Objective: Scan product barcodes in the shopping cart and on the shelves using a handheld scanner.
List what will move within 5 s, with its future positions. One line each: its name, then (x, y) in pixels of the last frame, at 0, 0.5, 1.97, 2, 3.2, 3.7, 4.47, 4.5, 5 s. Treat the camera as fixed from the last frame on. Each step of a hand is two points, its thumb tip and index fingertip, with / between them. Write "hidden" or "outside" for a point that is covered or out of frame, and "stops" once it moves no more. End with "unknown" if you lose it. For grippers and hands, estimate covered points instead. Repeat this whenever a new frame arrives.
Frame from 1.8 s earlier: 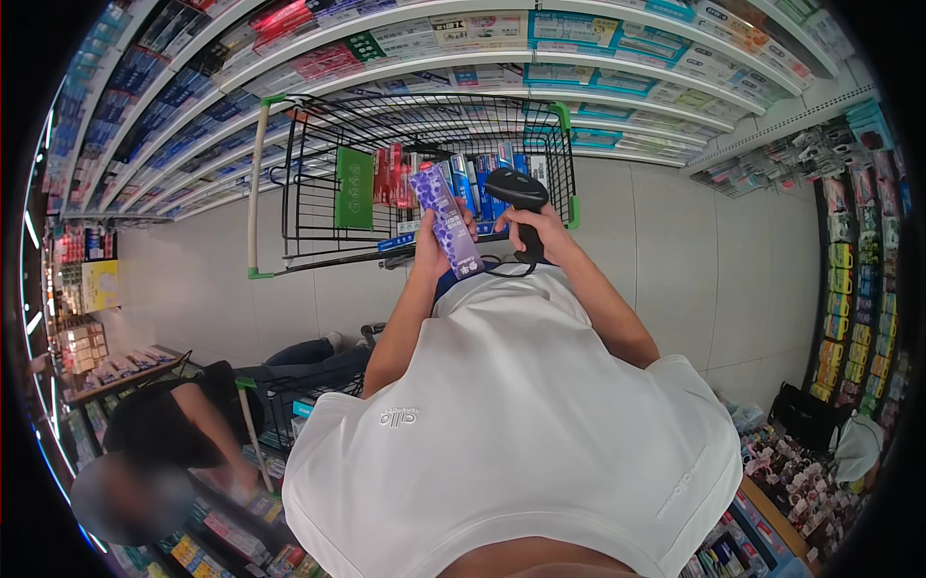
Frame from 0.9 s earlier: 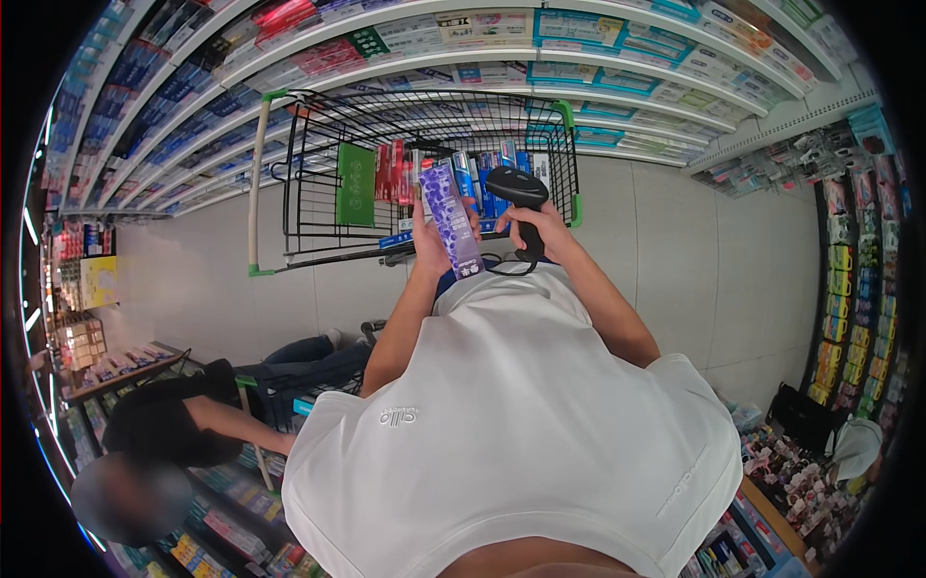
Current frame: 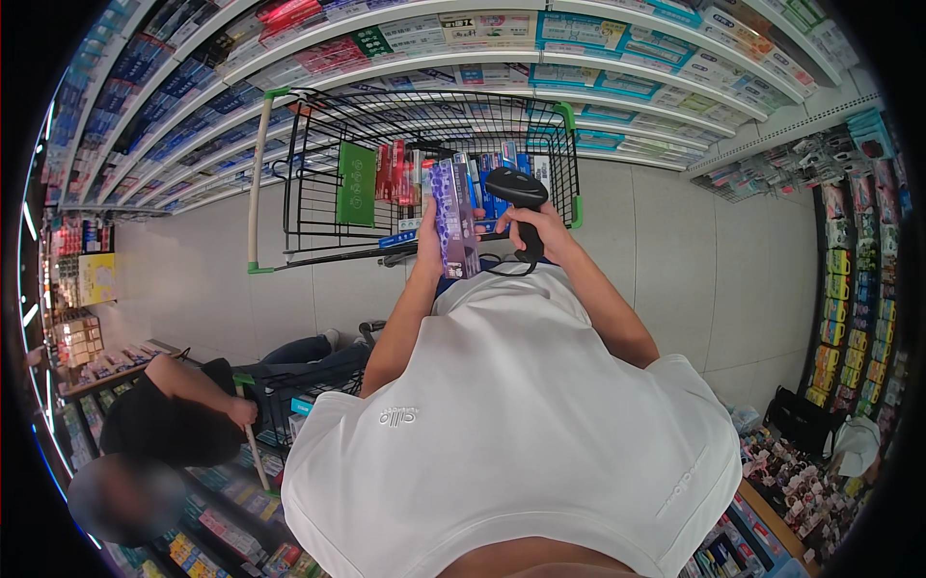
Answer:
black handheld barcode scanner: (521, 201) (522, 201) (526, 187) (526, 187) (528, 190) (538, 196) (538, 214) (539, 215) (523, 215)
purple toothpaste box: (454, 220) (456, 220) (482, 224) (482, 224) (487, 229) (501, 235) (519, 262) (520, 263) (504, 263)
left hand: (425, 196)/(467, 199) (426, 198)/(470, 203) (455, 188)/(488, 195) (454, 189)/(486, 195) (454, 194)/(496, 209) (457, 240)/(469, 259) (453, 279)/(474, 276) (453, 280)/(474, 277) (441, 286)/(461, 284)
right hand: (511, 210)/(504, 205) (511, 210)/(508, 208) (491, 211)/(510, 182) (490, 211)/(510, 183) (498, 212)/(508, 202) (512, 217)/(521, 208) (522, 246)/(527, 230) (521, 246)/(527, 231) (508, 248)/(512, 226)

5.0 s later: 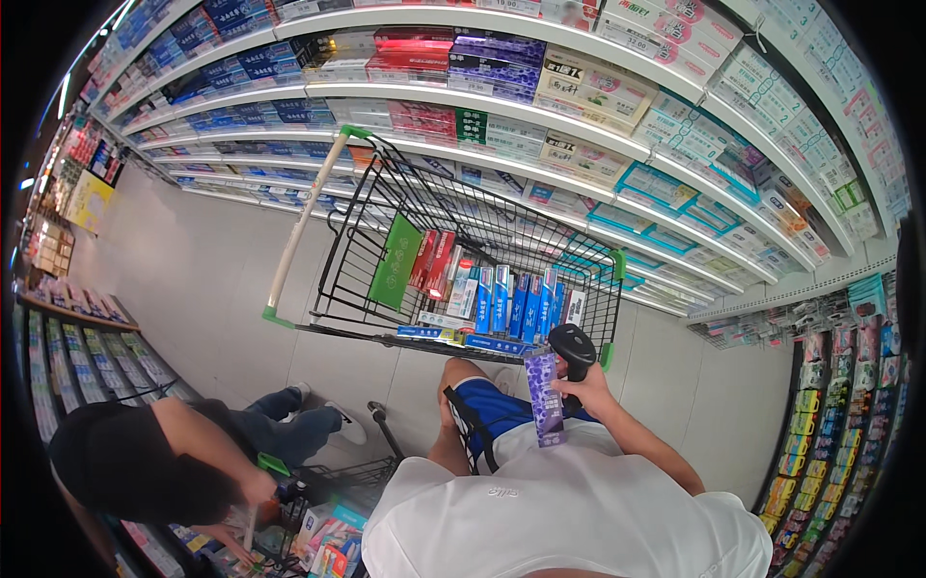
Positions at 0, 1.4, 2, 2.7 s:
black handheld barcode scanner: (573, 355) (529, 278) (494, 293) (485, 284)
purple toothpaste box: (544, 396) (476, 307) (464, 291) (456, 297)
left hand: (447, 388)/(466, 390) (472, 302)/(491, 294) (474, 291)/(470, 280) (469, 298)/(466, 287)
right hand: (553, 384)/(558, 363) (502, 295)/(508, 285) (472, 310)/(477, 306) (464, 300)/(466, 293)

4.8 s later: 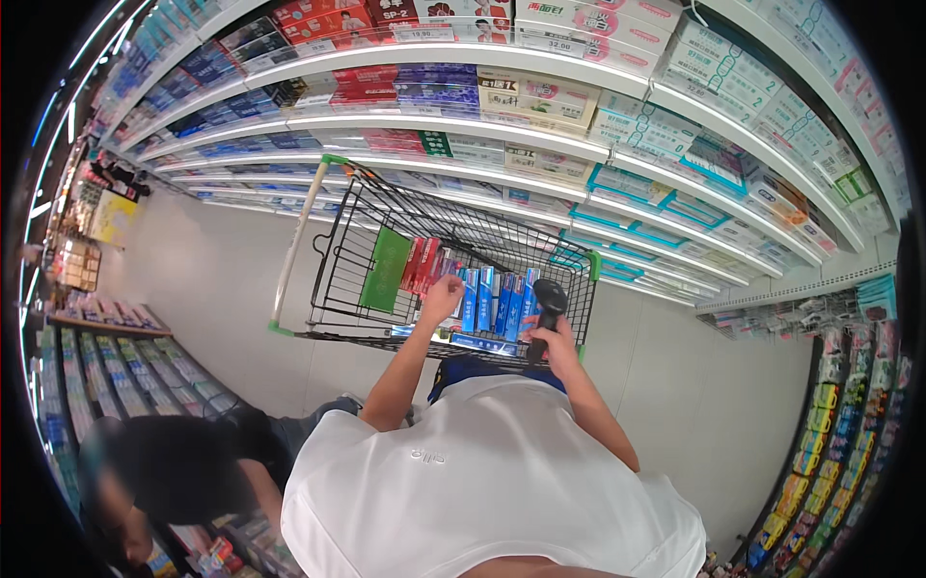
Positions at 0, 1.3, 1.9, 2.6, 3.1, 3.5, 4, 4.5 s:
black handheld barcode scanner: (548, 308) (583, 308) (548, 304) (534, 314) (538, 322) (539, 319) (543, 306) (558, 287)
purple toothpaste box: hidden hidden hidden hidden hidden (431, 82) (428, 260) (500, 279)
left hand: (461, 288)/(457, 281) (465, 346)/(460, 332) (411, 116)/(402, 90) (419, 94)/(422, 77) (420, 92)/(422, 83) (419, 109)/(416, 84) (435, 284)/(441, 263) (498, 318)/(510, 284)
right hand: (534, 331)/(534, 316) (575, 310)/(575, 305) (535, 309)/(541, 304) (520, 317)/(526, 315) (522, 324)/(531, 320) (524, 322)/(530, 322) (531, 312)/(536, 305) (541, 306)/(548, 286)

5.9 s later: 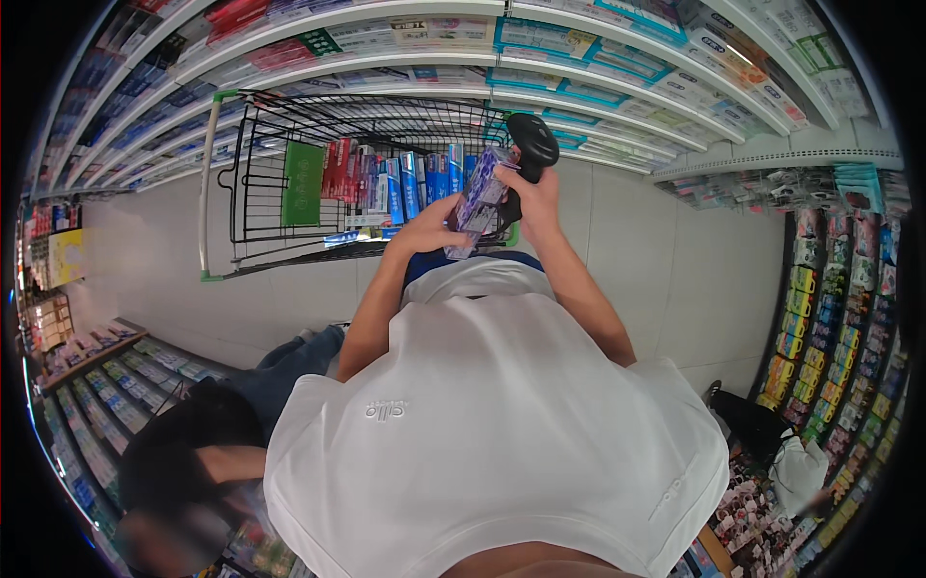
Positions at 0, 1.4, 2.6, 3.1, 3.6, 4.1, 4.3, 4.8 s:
black handheld barcode scanner: (530, 153) (444, 162) (378, 154) (392, 171) (384, 181) (396, 180) stops
purple toothpaste box: (479, 202) (400, 217) (353, 221) (352, 211) (352, 205) (353, 209) stops
left hand: (469, 242)/(477, 205) (405, 241)/(414, 197) (346, 165)/(363, 173) (330, 159)/(353, 166) (320, 158)/(336, 156) (309, 167)/(319, 150) (309, 169)/(319, 154) (314, 174)/(323, 161)
right hand: (497, 171)/(513, 153) (407, 181)/(433, 166) (351, 189)/(372, 171) (362, 198)/(378, 179) (357, 214)/(373, 197) (370, 217)/(382, 191) (370, 220)/(383, 190) (371, 227)/(383, 199)

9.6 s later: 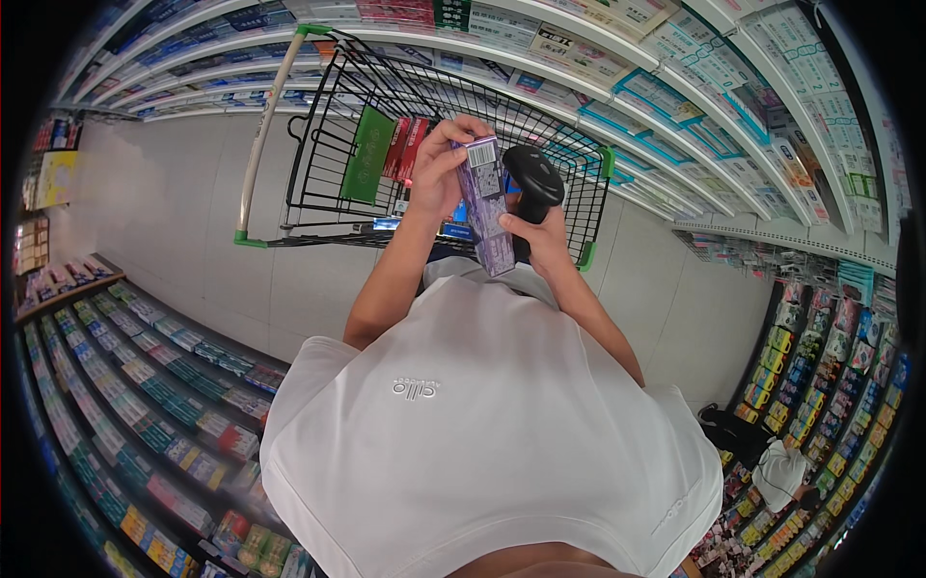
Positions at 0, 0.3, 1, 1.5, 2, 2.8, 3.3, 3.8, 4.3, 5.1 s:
black handheld barcode scanner: (534, 182) (531, 184) (527, 185) (537, 178) (559, 174) (612, 200) (617, 168) (568, 159) (544, 171) (537, 166)
purple toothpaste box: (486, 207) (483, 209) (483, 207) (498, 201) (523, 197) (582, 209) (541, 185) (500, 175) (497, 153) (497, 168)
left hand: (466, 152)/(466, 146) (462, 155)/(464, 149) (456, 153)/(460, 146) (467, 148)/(473, 138) (498, 146)/(510, 124) (555, 155)/(589, 172) (508, 133)/(553, 144) (464, 134)/(503, 137) (467, 125)/(502, 117) (465, 128)/(496, 118)
right hand: (498, 224)/(511, 189) (496, 225)/(506, 193) (497, 217)/(503, 201) (509, 209)/(514, 193) (536, 209)/(533, 192) (608, 213)/(598, 207) (606, 191)/(602, 166) (568, 197)/(554, 163) (545, 227)/(521, 179) (536, 239)/(523, 184)

